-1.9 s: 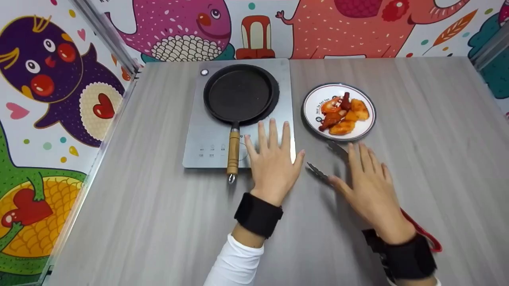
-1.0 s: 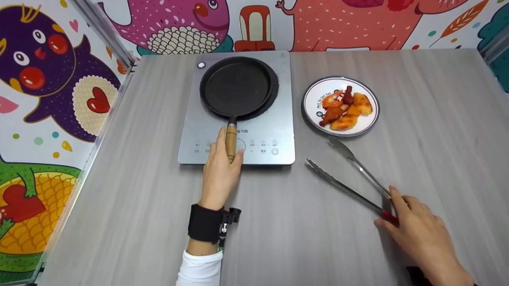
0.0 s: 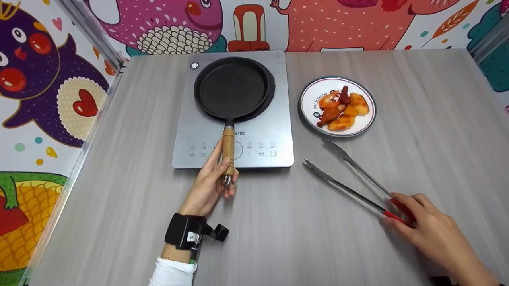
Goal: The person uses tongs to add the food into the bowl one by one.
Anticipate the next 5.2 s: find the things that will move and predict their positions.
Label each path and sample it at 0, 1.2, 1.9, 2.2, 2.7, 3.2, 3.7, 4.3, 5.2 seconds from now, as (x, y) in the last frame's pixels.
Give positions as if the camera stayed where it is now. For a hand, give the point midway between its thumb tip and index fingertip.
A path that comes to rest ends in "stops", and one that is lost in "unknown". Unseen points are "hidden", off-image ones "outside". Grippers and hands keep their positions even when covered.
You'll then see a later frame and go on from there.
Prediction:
metal tongs with red handles: (367, 189) (377, 160) (369, 144) (369, 140) (371, 132) (370, 134) (368, 131) (369, 129) (366, 117)
orange-brown chicken drumstick: (328, 116) (328, 116) (328, 116) (328, 116) (328, 116) (328, 115) (327, 113) (329, 109) (327, 94)
right hand: (388, 213) (402, 185) (390, 165) (390, 161) (395, 150) (391, 153) (388, 149) (392, 146) (391, 137)

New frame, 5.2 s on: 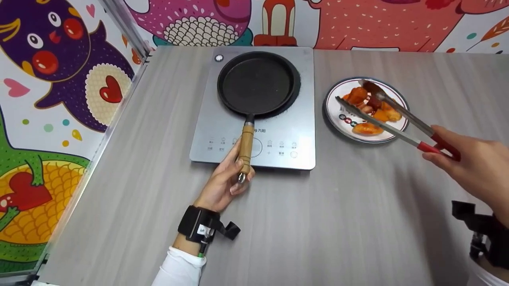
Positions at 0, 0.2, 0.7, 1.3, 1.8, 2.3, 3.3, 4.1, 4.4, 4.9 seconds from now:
metal tongs with red handles: (402, 124) (401, 120) (391, 108) (357, 97) (328, 87) (305, 81) (269, 80) (266, 82) stops
orange-brown chicken drumstick: (356, 96) (355, 86) (346, 70) (312, 62) (285, 55) (264, 53) (240, 55) (238, 62) stops
right hand: (427, 147) (424, 143) (413, 133) (380, 123) (350, 113) (327, 105) (288, 100) (286, 101) (287, 103) (288, 106)

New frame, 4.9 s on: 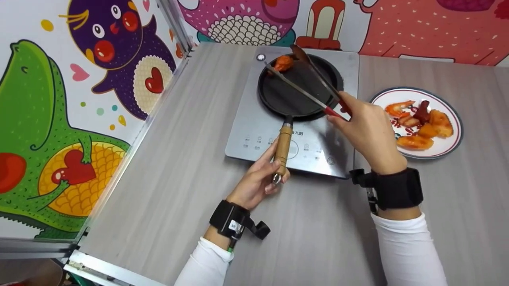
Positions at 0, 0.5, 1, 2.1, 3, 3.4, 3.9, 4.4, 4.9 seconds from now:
metal tongs with red handles: (313, 87) (325, 95) (349, 104) (428, 125) (434, 133) (437, 133) (435, 133) (432, 134) (430, 135)
right hand: (331, 111) (346, 121) (373, 130) (450, 149) (449, 157) (451, 158) (446, 158) stops

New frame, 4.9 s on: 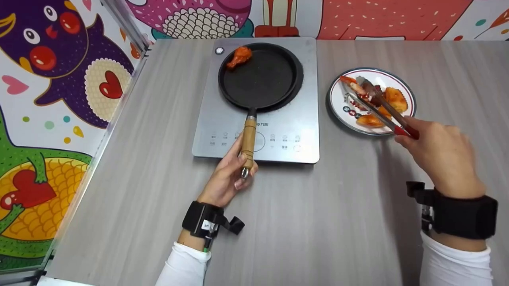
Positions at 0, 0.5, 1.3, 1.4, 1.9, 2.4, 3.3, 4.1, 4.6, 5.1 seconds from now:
metal tongs with red handles: (384, 112) (383, 112) (389, 105) (389, 104) (381, 96) (362, 90) (290, 88) (272, 93) stops
orange shrimp: (351, 83) (349, 81) (356, 70) (356, 70) (347, 58) (325, 53) (253, 56) (232, 75) stops
right hand: (398, 135) (400, 133) (407, 127) (408, 127) (402, 122) (380, 113) (309, 108) (290, 112) (291, 113) (292, 116)

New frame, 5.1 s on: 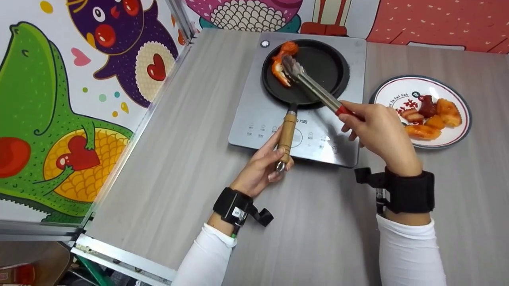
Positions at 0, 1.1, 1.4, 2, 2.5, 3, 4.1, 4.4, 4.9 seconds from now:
metal tongs with red handles: (320, 91) (327, 89) (332, 90) (365, 102) (405, 105) (439, 108) (485, 139) (480, 150) (486, 162)
right hand: (336, 115) (344, 110) (352, 111) (384, 127) (424, 129) (463, 135) (508, 162) (506, 172) outside

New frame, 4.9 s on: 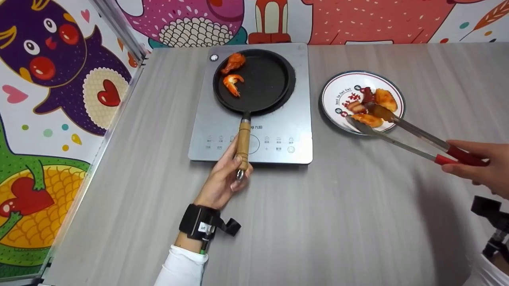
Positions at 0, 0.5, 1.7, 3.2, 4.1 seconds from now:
metal tongs with red handles: (418, 140) (416, 140) (416, 135) (367, 111) (319, 101)
golden chicken wing: (367, 120) (366, 118) (362, 109) (311, 74) (265, 71)
right hand: (445, 157) (442, 157) (445, 150) (393, 135) (342, 121)

